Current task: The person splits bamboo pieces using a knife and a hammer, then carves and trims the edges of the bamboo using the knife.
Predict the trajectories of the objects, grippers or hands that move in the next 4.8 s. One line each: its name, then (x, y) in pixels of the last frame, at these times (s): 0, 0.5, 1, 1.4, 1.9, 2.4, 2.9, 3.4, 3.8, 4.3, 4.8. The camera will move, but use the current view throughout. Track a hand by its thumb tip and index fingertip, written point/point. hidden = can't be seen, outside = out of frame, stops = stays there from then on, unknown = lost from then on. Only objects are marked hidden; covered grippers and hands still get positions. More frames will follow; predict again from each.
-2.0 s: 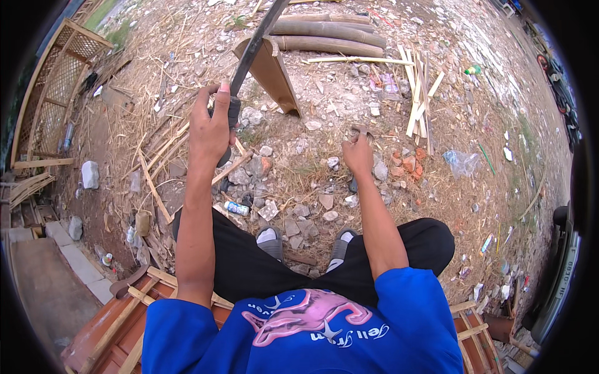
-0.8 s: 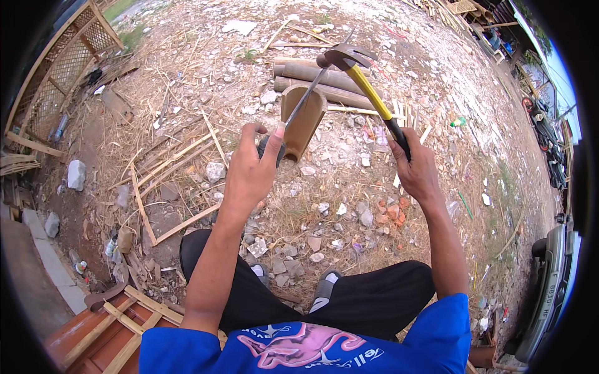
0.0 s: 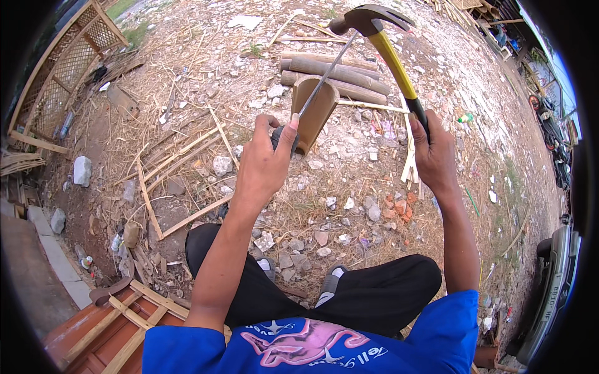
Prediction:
large knife with black handle: (309, 101) (310, 97) (309, 100) (308, 96) (317, 101) (312, 100) (329, 106) (320, 102) (323, 106) (317, 105) (314, 109)
claw hammer with yellow and black handle: (398, 72) (471, 66) (399, 82) (490, 52) (378, 106) (425, 61) (394, 82) (465, 69) (393, 87) (497, 70) (383, 96)
split bamboo piece: (314, 110) (314, 110) (315, 110) (313, 106) (320, 108) (317, 106) (327, 108) (320, 106) stops
left hand: (294, 121)/(275, 129) (294, 120)/(278, 132) (296, 117)/(279, 130) (293, 117)/(276, 129) (304, 122)/(285, 130) (300, 120)/(281, 131) (316, 127)/(297, 137) (306, 122)/(290, 135) (309, 127)/(291, 135) (302, 123)/(286, 135) (301, 126)/(286, 138)
right hand: (412, 118)/(419, 127) (440, 113)/(430, 119) (406, 121)/(406, 128) (477, 99)/(456, 105) (392, 143)/(396, 152) (431, 107)/(426, 122) (398, 121)/(399, 134) (454, 119)/(440, 127) (404, 128)/(406, 140) (466, 112)/(446, 119) (395, 132)/(398, 142)

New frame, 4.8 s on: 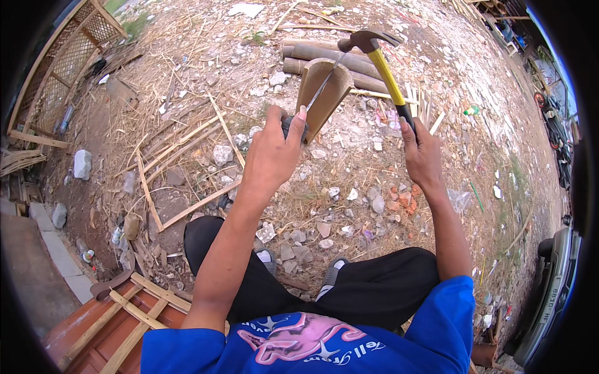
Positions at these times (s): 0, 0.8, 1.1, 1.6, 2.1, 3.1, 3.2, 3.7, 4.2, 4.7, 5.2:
large knife with black handle: (316, 95) (325, 95) (320, 95) (316, 91) (320, 97) (316, 105) (316, 105) (324, 107) (320, 105) (312, 110) (291, 106)
claw hammer with yellow and black handle: (389, 83) (399, 87) (398, 74) (382, 153) (393, 82) (384, 86) (428, 66) (405, 87) (472, 80) (391, 97) (374, 106)
split bamboo piece: (323, 96) (331, 94) (328, 93) (323, 90) (328, 93) (325, 100) (324, 100) (333, 100) (329, 98) (321, 103) (304, 102)
left hand: (302, 114)/(287, 127) (309, 117)/(291, 127) (307, 112)/(291, 125) (302, 112)/(287, 126) (306, 115)/(290, 127) (302, 123)/(286, 133) (301, 126)/(285, 135) (308, 127)/(293, 134) (303, 126)/(288, 132) (296, 130)/(279, 136) (272, 135)/(257, 122)
right hand: (402, 122)/(405, 133) (407, 127)/(408, 138) (415, 110)/(418, 123) (393, 170)/(399, 178) (406, 118)/(408, 130) (400, 126)/(402, 136) (432, 106)/(422, 122) (407, 127)/(406, 137) (441, 116)/(426, 123) (402, 133)/(404, 142) (384, 150)/(391, 152)

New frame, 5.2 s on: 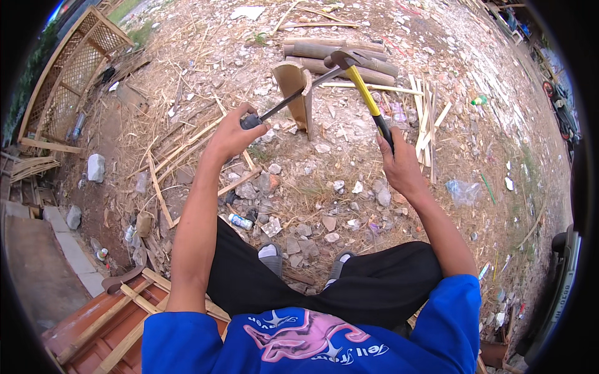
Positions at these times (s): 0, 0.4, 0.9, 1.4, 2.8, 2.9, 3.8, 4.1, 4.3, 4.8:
large knife with black handle: (285, 101) (289, 102) (294, 101) (292, 105) (298, 109) (297, 109) (310, 114) (305, 110) (297, 112) (299, 111)
claw hammer with yellow and black handle: (366, 95) (462, 59) (364, 100) (361, 111) (389, 55) (402, 51) (373, 106) (363, 104) (360, 101) (378, 78)
split bamboo piece: (298, 96) (297, 98) (304, 91) (297, 96) (307, 93) (307, 93) (326, 91) (319, 90) (308, 89) (303, 90)
left hand: (268, 130)/(255, 119) (267, 130)/(254, 121) (278, 127)/(266, 124) (277, 129)/(262, 127) (287, 137)/(271, 138) (288, 138)/(272, 137) (310, 135)/(294, 137) (299, 137)/(283, 136) (290, 135)/(275, 132) (290, 138)/(275, 138)
right hand: (378, 138)/(387, 141) (420, 111)/(410, 114) (378, 133)/(386, 138) (378, 132)/(384, 140) (389, 101)/(388, 113) (394, 101)/(390, 112) (379, 129)/(385, 138) (369, 133)/(377, 139) (369, 129)/(377, 136) (381, 119)/(384, 127)

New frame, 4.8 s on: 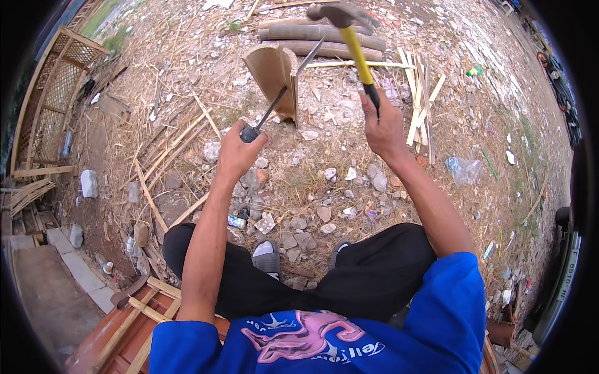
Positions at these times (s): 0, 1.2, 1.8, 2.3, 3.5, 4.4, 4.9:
large knife with black handle: (274, 104) (278, 105) (278, 110) (277, 111) (278, 110) (279, 113) (278, 115)
claw hammer with yellow and black handle: (358, 58) (356, 78) (343, 90) (328, 78) (383, 56) (367, 76) (327, 103)
split bamboo piece: (276, 79) (272, 84) (275, 84) (275, 83) (272, 82) (267, 89) (265, 90)
left hand: (267, 135)/(252, 136) (267, 140)/(253, 144) (271, 142)/(257, 145) (271, 141)/(258, 143) (270, 142)/(257, 143) (270, 149)/(259, 150) (271, 149)/(257, 145)
right hand: (366, 104)/(371, 112) (360, 107)/(365, 117) (355, 114)/(363, 124) (343, 101)/(352, 112) (360, 98)/(364, 107) (352, 109)/(356, 114) (343, 123)/(351, 128)

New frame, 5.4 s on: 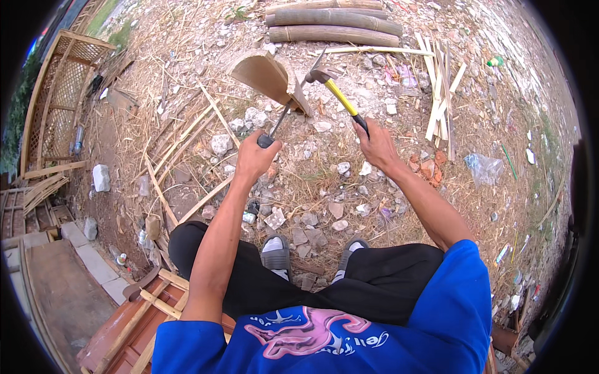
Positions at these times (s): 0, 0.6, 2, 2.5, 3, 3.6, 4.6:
large knife with black handle: (287, 108) (280, 113) (262, 103) (279, 96) (280, 97) (282, 98) (278, 107)
claw hammer with yellow and black handle: (343, 101) (360, 25) (353, 98) (346, 92) (344, 100) (388, 33) (374, 48)
split bamboo piece: (272, 81) (267, 90) (260, 73) (283, 57) (290, 51) (284, 57) (272, 64)
left hand: (275, 143)/(263, 144) (274, 146)/(259, 142) (250, 126)/(244, 123) (263, 118)/(256, 118) (269, 119)/(261, 120) (263, 122)/(255, 123) (264, 131)/(256, 131)
right hand: (356, 113)/(360, 119) (368, 74)/(369, 89) (358, 136)/(363, 140) (346, 125)/(353, 128) (351, 132)/(357, 137) (383, 79)/(380, 93) (369, 97)/(366, 107)

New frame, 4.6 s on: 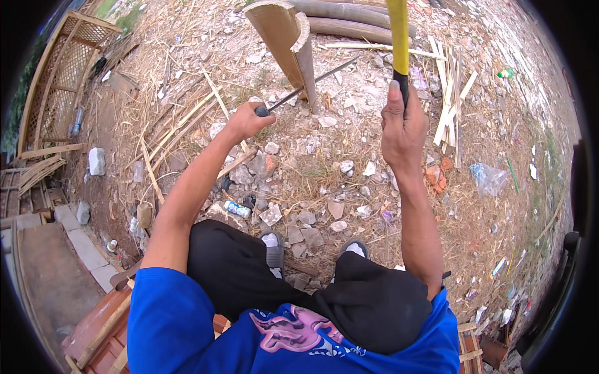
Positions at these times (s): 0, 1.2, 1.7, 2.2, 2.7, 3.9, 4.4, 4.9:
large knife with black handle: (290, 96) (295, 106) (295, 107) (289, 112) (288, 113) (299, 113) (290, 103) (275, 75)
claw hammer with yellow and black handle: (400, 42) (358, 107) (349, 105) (342, 106) (360, 151) (362, 176) stops
split bamboo piece: (288, 51) (359, 55) (341, 52) (290, 71) (299, 87) (404, 144) (425, 167) (446, 132)
split bamboo piece: hidden (329, 34) (311, 42) (254, 27) (250, 48) (234, 127) stops
left hand: (273, 120)/(264, 120) (288, 124)/(277, 123) (285, 126)/(275, 123) (277, 130)/(267, 125) (276, 132)/(267, 129) (297, 120)/(288, 132) (289, 112)/(278, 121) (274, 100)/(263, 99)
right hand: (392, 92)/(387, 103) (364, 131)/(367, 137) (358, 127)/(363, 133) (345, 133)/(349, 139) (356, 172)/(358, 176) (419, 154)/(432, 139) (473, 195)/(477, 183) (485, 115)/(465, 98)

